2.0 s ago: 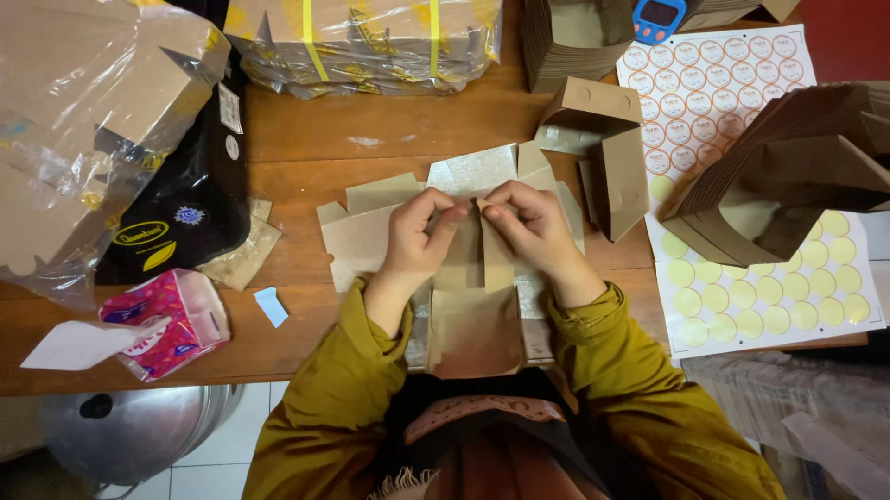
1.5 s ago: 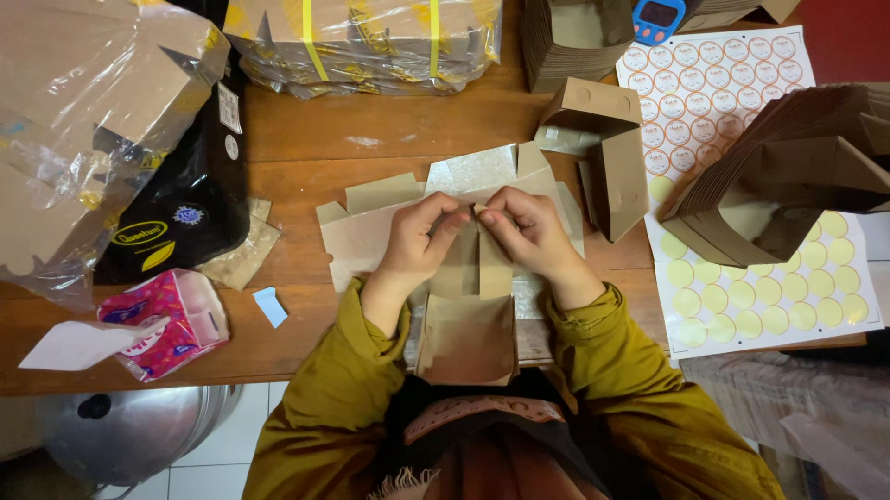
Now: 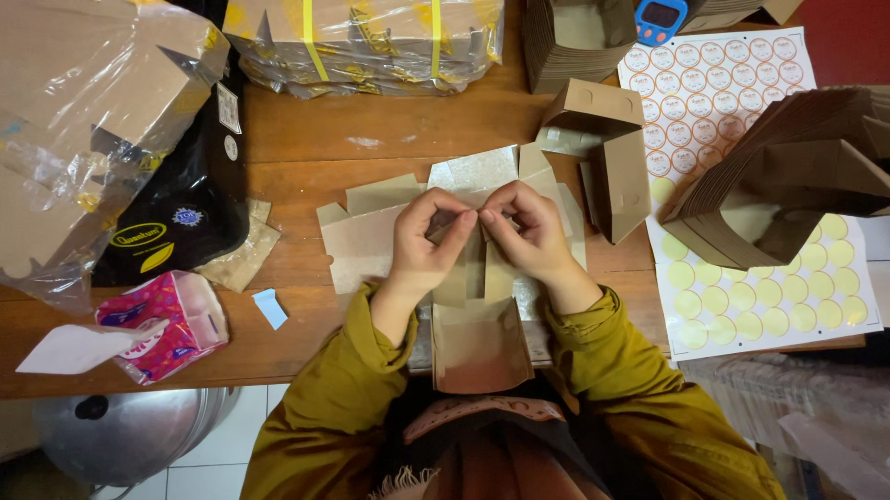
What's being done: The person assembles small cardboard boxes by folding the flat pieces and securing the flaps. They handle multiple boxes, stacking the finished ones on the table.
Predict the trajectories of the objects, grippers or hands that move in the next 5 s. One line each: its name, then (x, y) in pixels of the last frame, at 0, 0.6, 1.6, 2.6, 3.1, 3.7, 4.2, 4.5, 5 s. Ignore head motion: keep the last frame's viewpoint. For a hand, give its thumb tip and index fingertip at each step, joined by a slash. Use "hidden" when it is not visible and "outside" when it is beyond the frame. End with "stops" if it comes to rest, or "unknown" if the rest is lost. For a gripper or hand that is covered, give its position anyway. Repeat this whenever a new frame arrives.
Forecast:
folded brown cardboard box: (478, 306) (469, 281) (508, 197) (492, 196) (552, 203) (614, 200) (479, 169) (436, 170) (427, 154)
stack of nested cardboard boxes: (782, 176) (782, 176) (782, 176) (782, 176) (782, 176) (783, 164) (740, 197) (552, 168) (524, 147)
left hand: (472, 211)/(469, 211) (421, 187)/(417, 187) (481, 240)/(466, 183) (456, 200)/(464, 216) (513, 206)/(525, 217) (569, 208)/(577, 220) (449, 176)/(460, 159) (434, 187)/(449, 170) (428, 184)/(447, 170)
right hand: (485, 210)/(485, 214) (476, 225)/(466, 210) (561, 164)/(536, 185) (541, 167)/(532, 146) (703, 229)/(728, 202) (716, 236)/(724, 236) (631, 289)/(650, 293) (512, 282)/(507, 283) (493, 272)/(491, 274)

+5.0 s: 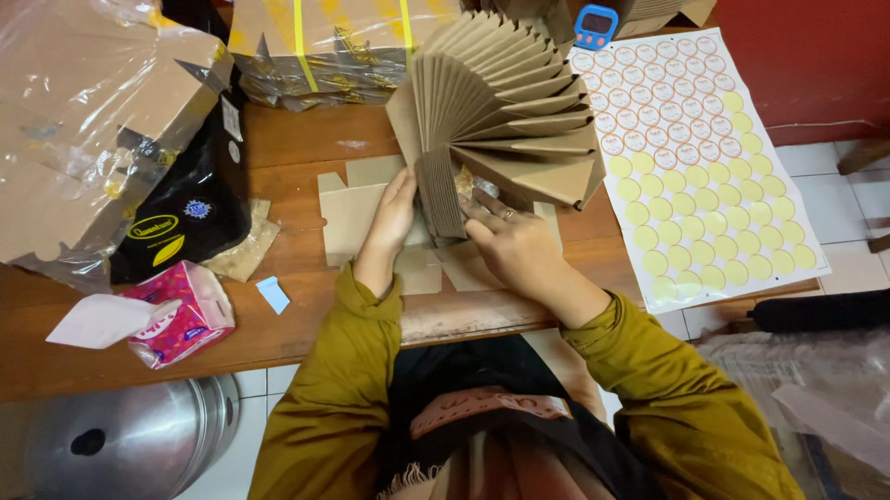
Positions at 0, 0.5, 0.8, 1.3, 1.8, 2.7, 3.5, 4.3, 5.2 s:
stack of nested cardboard boxes: (489, 125) (477, 136) (471, 140) (449, 147) (447, 143) (457, 147) (459, 145) (455, 138) (677, 135)
left hand: (410, 171)/(427, 161) (423, 218)/(399, 165) (427, 226)/(401, 158) (426, 219)/(406, 159) (440, 203)/(402, 163) (441, 202)/(399, 148) (439, 204)/(401, 149) (422, 180)/(402, 144) (615, 200)/(604, 130)
right hand: (472, 227)/(471, 231) (479, 233)/(472, 236) (474, 234)/(464, 238) (467, 233)/(457, 226) (478, 203)/(477, 203) (491, 189)/(489, 166) (486, 174)/(483, 149) (489, 159)/(483, 133) (685, 207)/(680, 186)

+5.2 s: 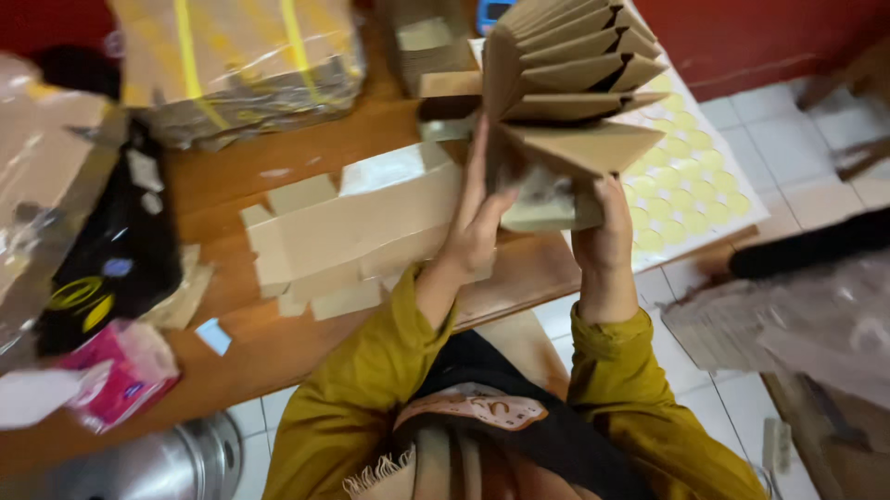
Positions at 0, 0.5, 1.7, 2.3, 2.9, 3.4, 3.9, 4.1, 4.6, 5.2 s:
stack of nested cardboard boxes: (563, 111) (645, 123) (619, 134) stops
die-cut cardboard box blank: (362, 222) (362, 222) (359, 228) (357, 222) (357, 219) (367, 212) (376, 204) (347, 198) (367, 212) (353, 206)
left hand: (508, 187)/(480, 121) (589, 152)/(594, 108) (254, 205)/(230, 188) (258, 211)/(258, 204) (265, 221)/(271, 209) (274, 225)/(253, 180) (336, 263)/(339, 244) (293, 248)/(300, 243) (317, 281)/(317, 242) (363, 210)/(368, 176)
right hand: (600, 179)/(593, 158) (659, 172)/(675, 147) (359, 213)/(341, 194) (366, 210)/(348, 194) (366, 205)/(347, 187) (321, 287)/(303, 255) (329, 257)/(330, 251) (378, 241)/(358, 209) (431, 150)/(432, 134) (342, 193)/(325, 157)

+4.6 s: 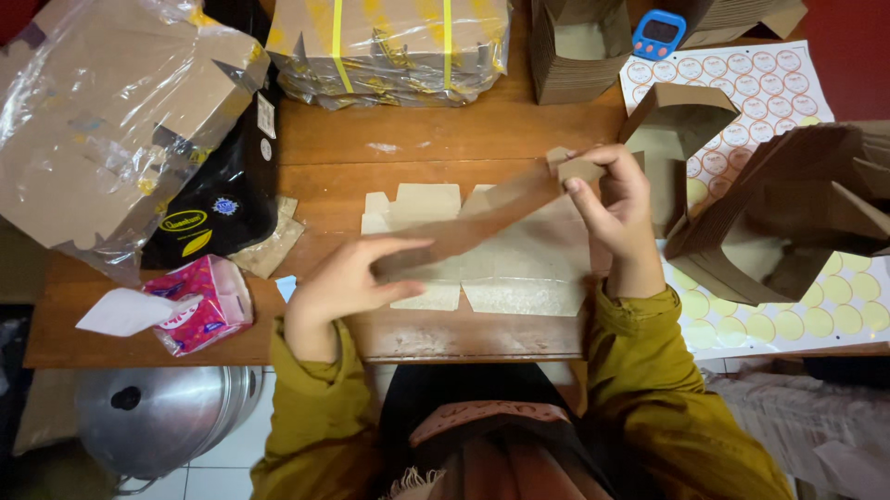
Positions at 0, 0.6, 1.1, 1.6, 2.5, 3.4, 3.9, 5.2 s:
die-cut cardboard box blank: (480, 222) (481, 225) (465, 240) (467, 180) (440, 171) (433, 174) (431, 171) (453, 147)
left hand: (426, 289)/(430, 244) (496, 231)/(511, 197) (470, 219)/(476, 198) (472, 167)/(464, 167) (482, 204)/(484, 200) (476, 203)/(477, 209) (481, 203)/(482, 205) (480, 194)/(468, 180)
right hand: (573, 180)/(580, 163) (500, 222)/(491, 177) (441, 251)/(448, 174) (519, 179)/(515, 173) (504, 189)/(506, 186) (491, 194)/(497, 196) (494, 193)/(497, 192) (477, 214)/(472, 205)

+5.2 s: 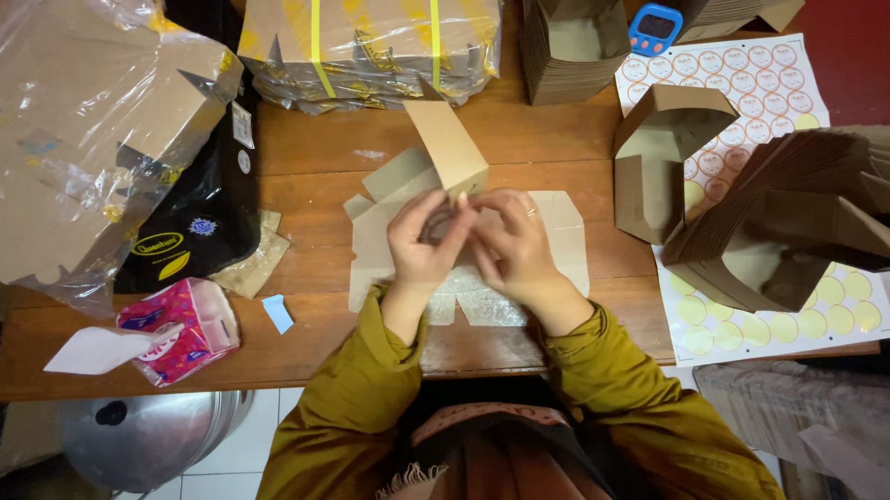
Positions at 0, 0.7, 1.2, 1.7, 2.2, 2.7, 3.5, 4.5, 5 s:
die-cut cardboard box blank: (442, 160) (492, 218) (456, 232) (423, 205) (398, 232) (376, 209) (373, 212) (375, 187) (389, 169)
left hand: (472, 209)/(459, 193) (450, 257)/(445, 248) (431, 277)/(416, 276) (474, 278)/(476, 275) (506, 207)/(498, 211) (476, 218)/(474, 204) (476, 211)/(476, 203) (459, 209)/(454, 194) (458, 210)/(453, 191)
right hand: (469, 230)/(464, 221) (567, 201)/(562, 161) (451, 288)/(462, 287) (500, 286)/(505, 280) (495, 214)/(503, 213) (476, 199)/(480, 203) (480, 194)/(485, 203) (471, 209)/(472, 206) (472, 209)/(471, 210)

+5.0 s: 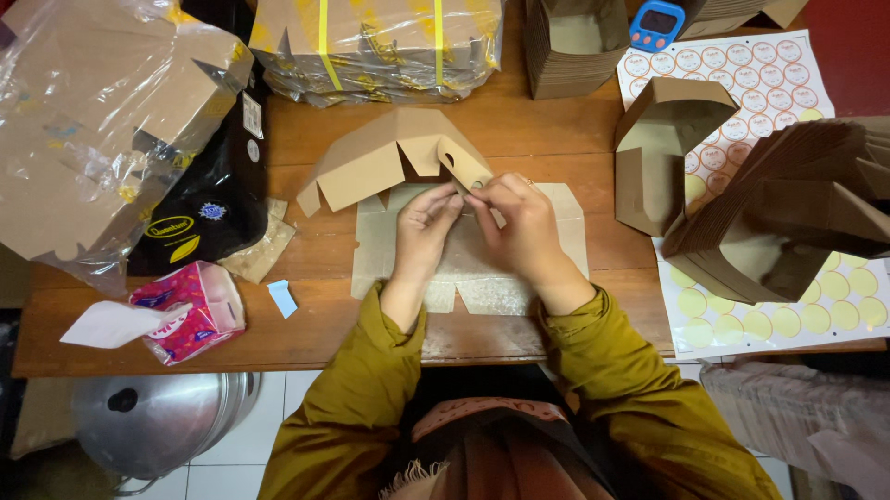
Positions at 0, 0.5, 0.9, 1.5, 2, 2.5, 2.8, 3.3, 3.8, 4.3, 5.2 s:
die-cut cardboard box blank: (392, 158) (383, 173) (377, 165) (378, 156) (374, 153) (398, 150) (405, 154) (383, 178) (381, 200) (379, 214) (387, 215)
left hand: (459, 200)/(455, 182) (462, 202)/(458, 184) (462, 201)/(456, 180) (443, 200)/(438, 177) (451, 204)/(450, 187) (479, 220)/(465, 197) (456, 214)/(452, 202) (426, 183)/(395, 168) (452, 199)/(432, 187) (452, 203)/(428, 188) (459, 205)/(427, 186)
right hand: (472, 198)/(471, 198) (475, 196)/(473, 201) (473, 196)/(477, 201) (464, 201)/(464, 202) (463, 202)/(470, 207) (446, 204)/(463, 146) (455, 208)/(455, 155) (474, 196)/(462, 176) (465, 198)/(464, 190) (469, 198)/(468, 195) (466, 202)/(472, 199)

